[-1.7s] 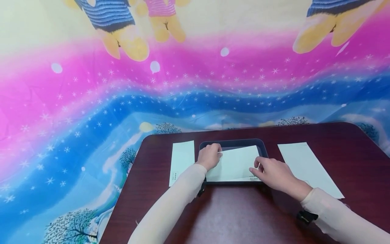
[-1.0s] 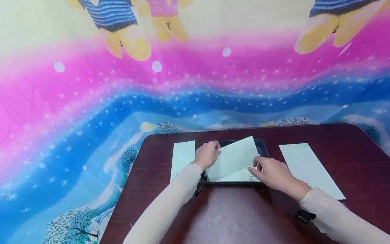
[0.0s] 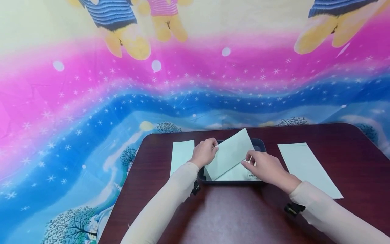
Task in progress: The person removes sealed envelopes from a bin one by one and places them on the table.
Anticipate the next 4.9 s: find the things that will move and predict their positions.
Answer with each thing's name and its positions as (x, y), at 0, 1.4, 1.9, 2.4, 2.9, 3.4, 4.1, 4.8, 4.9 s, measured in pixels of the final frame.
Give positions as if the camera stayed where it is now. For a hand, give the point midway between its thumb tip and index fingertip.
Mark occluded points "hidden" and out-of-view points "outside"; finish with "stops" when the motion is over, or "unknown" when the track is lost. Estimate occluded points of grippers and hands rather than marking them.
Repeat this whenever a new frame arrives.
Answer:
pale green envelope: (227, 155) (219, 150) (215, 149) (208, 148) (200, 148) (190, 149) (183, 154) (182, 159) (182, 159)
left hand: (220, 148) (209, 146) (203, 146) (196, 146) (188, 147) (178, 149) (173, 154) (172, 160) (171, 160)
right hand: (247, 164) (238, 163) (236, 163) (236, 163) (234, 162) (230, 162) (229, 165) stops

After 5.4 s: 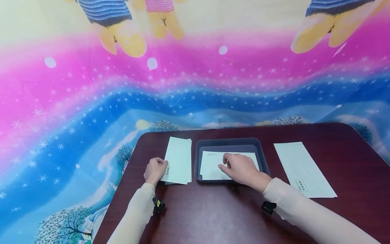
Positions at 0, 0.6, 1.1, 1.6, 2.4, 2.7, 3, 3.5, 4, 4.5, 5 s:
left hand: (167, 164) (168, 165) (170, 164) (173, 161) (177, 159) (181, 157) (186, 155) (194, 155) (200, 157) (205, 159) (210, 162)

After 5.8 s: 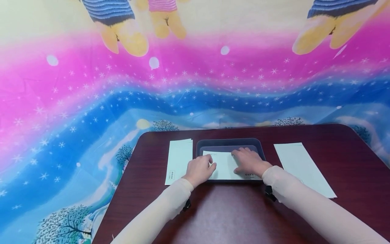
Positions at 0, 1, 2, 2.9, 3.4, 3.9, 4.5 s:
pale green envelope: (229, 165) (233, 167) (234, 163) (243, 157) (248, 153) (255, 150) (262, 154)
left hand: (216, 164) (216, 166) (215, 164) (216, 161) (219, 160) (224, 160) (227, 160)
right hand: (235, 163) (235, 163) (238, 152) (247, 146) (253, 141) (260, 137) (269, 141)

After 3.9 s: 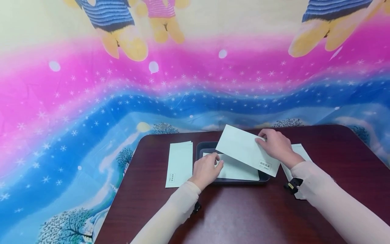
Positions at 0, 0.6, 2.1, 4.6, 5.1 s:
pale green envelope: (249, 150) (256, 154) (273, 155) hidden hidden
left hand: (223, 161) (227, 162) (238, 163) (261, 171) (267, 176)
right hand: (259, 139) (268, 142) (290, 145) unknown

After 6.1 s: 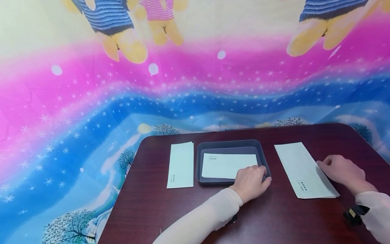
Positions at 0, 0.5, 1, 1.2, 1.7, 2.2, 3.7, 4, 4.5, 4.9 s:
left hand: (270, 178) (270, 178) (265, 174) (262, 172) (252, 167) (244, 166) (228, 158) (225, 158) (222, 157) (220, 161)
right hand: (326, 167) (320, 160) (312, 157) (307, 156) (298, 159) (289, 161) (272, 166) (266, 168) (258, 168) (255, 168)

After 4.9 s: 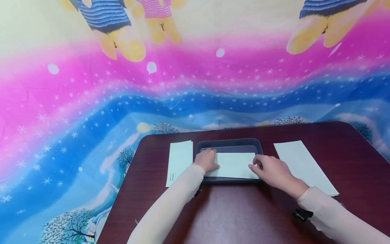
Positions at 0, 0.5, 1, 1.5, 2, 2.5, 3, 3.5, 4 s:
pale green envelope: (230, 165) (230, 165) (229, 164) (228, 163) (228, 160) (228, 157) (228, 155) (227, 151) (222, 147)
left hand: (220, 159) (220, 159) (220, 159) (217, 156) (217, 149) (219, 147) (218, 146) (216, 144) (212, 141)

